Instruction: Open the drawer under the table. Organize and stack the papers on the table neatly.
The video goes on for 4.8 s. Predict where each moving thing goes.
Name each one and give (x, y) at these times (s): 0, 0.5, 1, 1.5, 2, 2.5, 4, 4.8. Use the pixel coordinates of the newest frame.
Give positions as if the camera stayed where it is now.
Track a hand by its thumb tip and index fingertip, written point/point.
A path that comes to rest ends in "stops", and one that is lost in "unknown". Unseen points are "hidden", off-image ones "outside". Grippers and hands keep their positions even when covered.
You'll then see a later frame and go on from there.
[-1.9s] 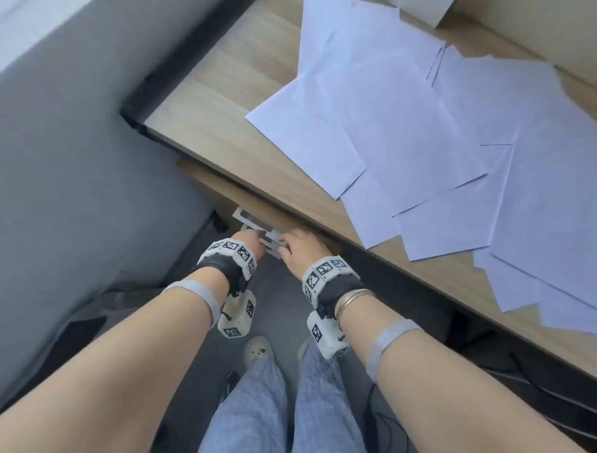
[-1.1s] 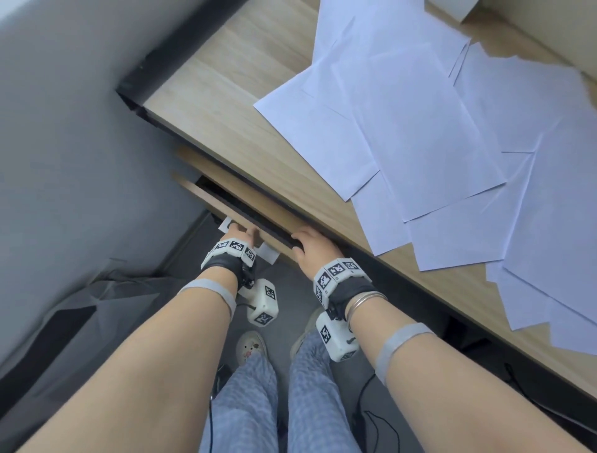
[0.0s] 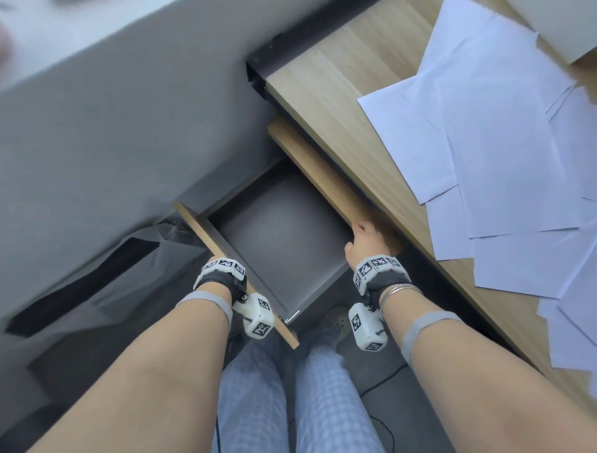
gray drawer with wooden front: (271, 248) (264, 254) (263, 252) (289, 266) (289, 266) (289, 266) hidden hidden
main stack of white paper: (504, 154) (504, 154) (504, 154) (504, 154) (504, 154) (504, 154) (556, 183) (575, 192)
left hand: (234, 278)/(230, 276) (203, 312)/(201, 312) (212, 309)/(212, 306) (260, 256)/(263, 247) (386, 189)/(377, 186) (479, 132)/(457, 134) (544, 172)/(550, 164) (547, 165)/(551, 157)
right hand: (356, 243)/(354, 225) (352, 245)/(351, 228) (347, 246)/(348, 222) (367, 221)/(348, 222) (499, 197)/(476, 202) (580, 175)/(559, 172) outside outside

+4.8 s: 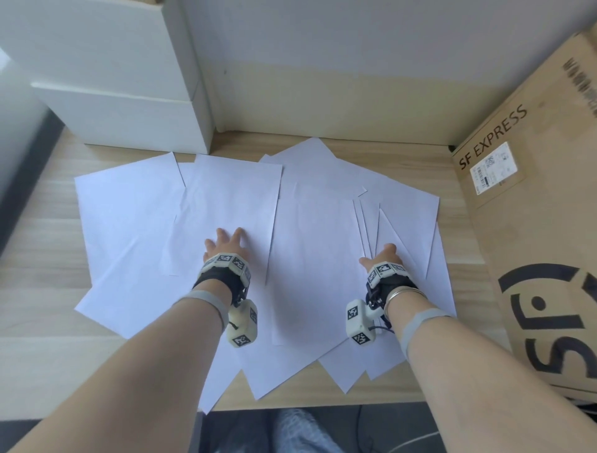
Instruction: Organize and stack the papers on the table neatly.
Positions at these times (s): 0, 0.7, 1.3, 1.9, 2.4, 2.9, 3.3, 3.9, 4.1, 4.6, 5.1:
main stack of white paper: (275, 241) (279, 245) (278, 244) (271, 245) (274, 246) (281, 203) (299, 176) (279, 134) (272, 92) (286, 166) (293, 160)
left hand: (234, 252)/(240, 234) (232, 251)/(237, 238) (196, 247)/(178, 227) (205, 247)/(184, 242) (232, 256)/(222, 251) (237, 223)/(203, 210) (244, 206)/(245, 209) (245, 170)/(240, 155) (237, 147)/(231, 133) (246, 144)/(233, 120) (262, 152)/(252, 134)
right hand: (363, 260)/(386, 251) (331, 251)/(350, 244) (341, 257)/(342, 254) (311, 252)/(328, 250) (305, 257)/(320, 247) (333, 233)/(334, 219) (351, 217)/(353, 204) (344, 188)/(349, 192) (345, 163)/(373, 173) (325, 167)/(334, 156) (323, 166)/(327, 160)

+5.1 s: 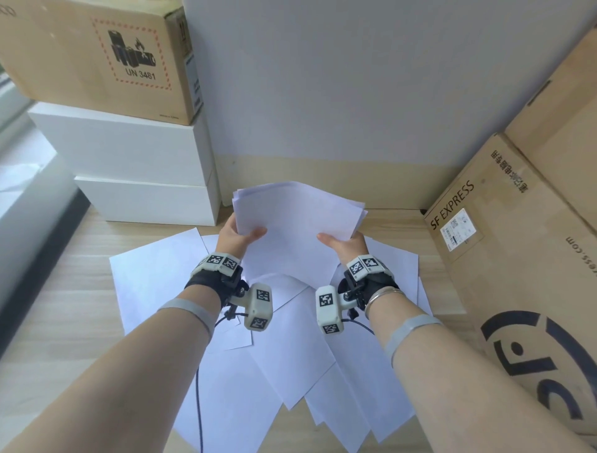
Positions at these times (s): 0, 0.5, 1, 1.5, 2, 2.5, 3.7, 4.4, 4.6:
main stack of white paper: (294, 234) (293, 241) (292, 236) (294, 265) (279, 297) (286, 296) (277, 307) (259, 320) (263, 318)
bunch of white paper sheets: hidden hidden hidden (377, 332) (363, 343) (365, 342) (365, 316) (340, 319) (347, 317)
left hand: (271, 230)/(260, 214) (259, 249)/(257, 246) (259, 248)/(257, 247) (265, 263)/(263, 260) (251, 295)/(250, 293) (261, 295)/(258, 294) (250, 303)/(249, 302) (232, 319)/(228, 318) (236, 315)/(231, 313)
right hand: (319, 237)/(322, 232) (316, 246)/(322, 242) (316, 253)/(321, 255) (318, 270)/(322, 263) (373, 326)/(392, 305) (382, 325)/(404, 322) (397, 313)/(402, 314) (358, 312)/(366, 304) (371, 306)/(375, 300)

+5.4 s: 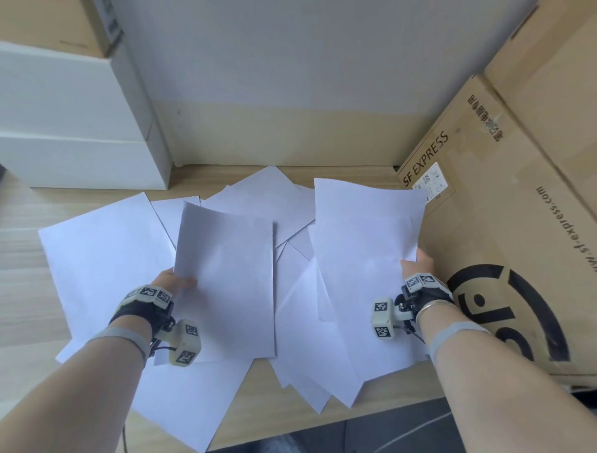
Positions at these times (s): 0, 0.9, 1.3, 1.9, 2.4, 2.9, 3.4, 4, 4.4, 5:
main stack of white paper: (226, 285) (241, 294) (242, 293) (236, 287) (217, 287) (239, 283) (238, 280) (247, 282) (250, 287) (248, 291)
bunch of white paper sheets: (368, 276) (339, 295) (333, 300) (355, 271) (283, 268) hidden hidden hidden hidden hidden
few white paper sheets: (317, 336) (317, 336) (317, 336) (317, 336) (317, 336) (317, 336) (329, 292) (335, 301) (345, 307) (358, 284)
left hand: (192, 284)/(189, 281) (210, 290)/(207, 287) (212, 292)/(208, 288) (206, 285)/(202, 282) (208, 286)/(204, 281) (217, 286)/(213, 280) (206, 283)/(204, 279) (217, 283)/(219, 276) (220, 289)/(222, 284) (218, 291)/(215, 284)
right hand: (404, 262)/(402, 256) (378, 295)/(374, 297) (357, 283)/(379, 282) (396, 261)/(394, 254) (324, 256)/(321, 252) (285, 262)/(283, 257) (298, 293)/(303, 261) (355, 284)/(369, 285) (362, 288)/(376, 278) (393, 261)/(389, 249)

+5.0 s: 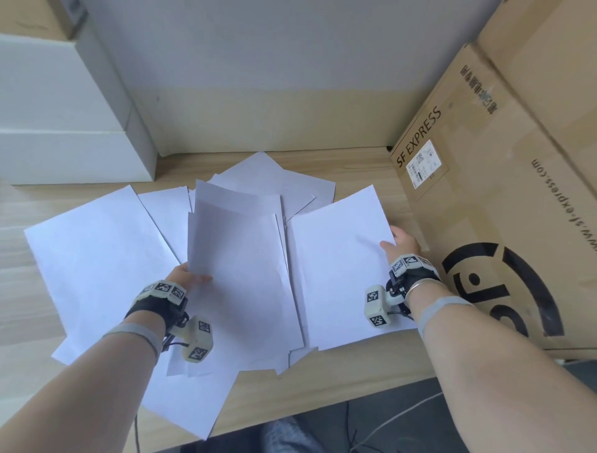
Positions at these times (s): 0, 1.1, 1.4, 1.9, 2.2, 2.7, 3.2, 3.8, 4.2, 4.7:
main stack of white paper: (241, 280) (244, 267) (229, 192) (213, 180) (204, 181) (207, 190) (213, 198) (227, 200) (227, 195) (256, 210)
left hand: (210, 282)/(207, 274) (216, 269)/(210, 265) (199, 221)/(193, 215) (178, 192)/(166, 172) (180, 190)/(166, 171) (179, 191)/(165, 173) (188, 211)/(177, 196) (194, 226)/(192, 225) (207, 224)/(201, 219) (162, 248)/(135, 230)
right hand: (387, 244)/(382, 231) (278, 249)/(286, 248) (284, 199)/(283, 186) (247, 158)/(256, 149) (266, 82)/(267, 92) (261, 78)/(251, 108) (241, 186)/(255, 168) (253, 215)/(276, 210) (262, 203)/(266, 202) (284, 218)/(290, 218)

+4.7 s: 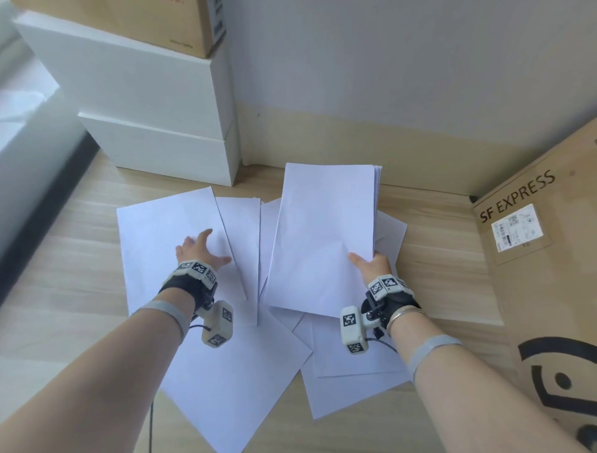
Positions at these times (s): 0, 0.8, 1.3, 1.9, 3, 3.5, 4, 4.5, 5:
main stack of white paper: (325, 238) (335, 243) (339, 242) (341, 251) (382, 278) (387, 278) (381, 278) (375, 277) (367, 275)
loose white paper sheets: (177, 254) (193, 255) (216, 261) (216, 262) (274, 268) (260, 262) (244, 261) (250, 261) (259, 245)
left hand: (228, 255)/(208, 231) (232, 253)/(238, 240) (232, 252)/(225, 245) (200, 270)/(164, 230) (238, 250)/(231, 241) (227, 256)/(222, 248) (199, 249)/(200, 229) (211, 239)/(211, 228) (212, 228)/(216, 210)
right hand: (352, 254)/(357, 254) (359, 264)/(364, 262) (360, 262)/(366, 261) (360, 272)/(367, 270) (405, 301)/(412, 302) (408, 300)/(414, 303) (401, 300)/(408, 303) (397, 298)/(404, 301) (393, 297)/(402, 299)

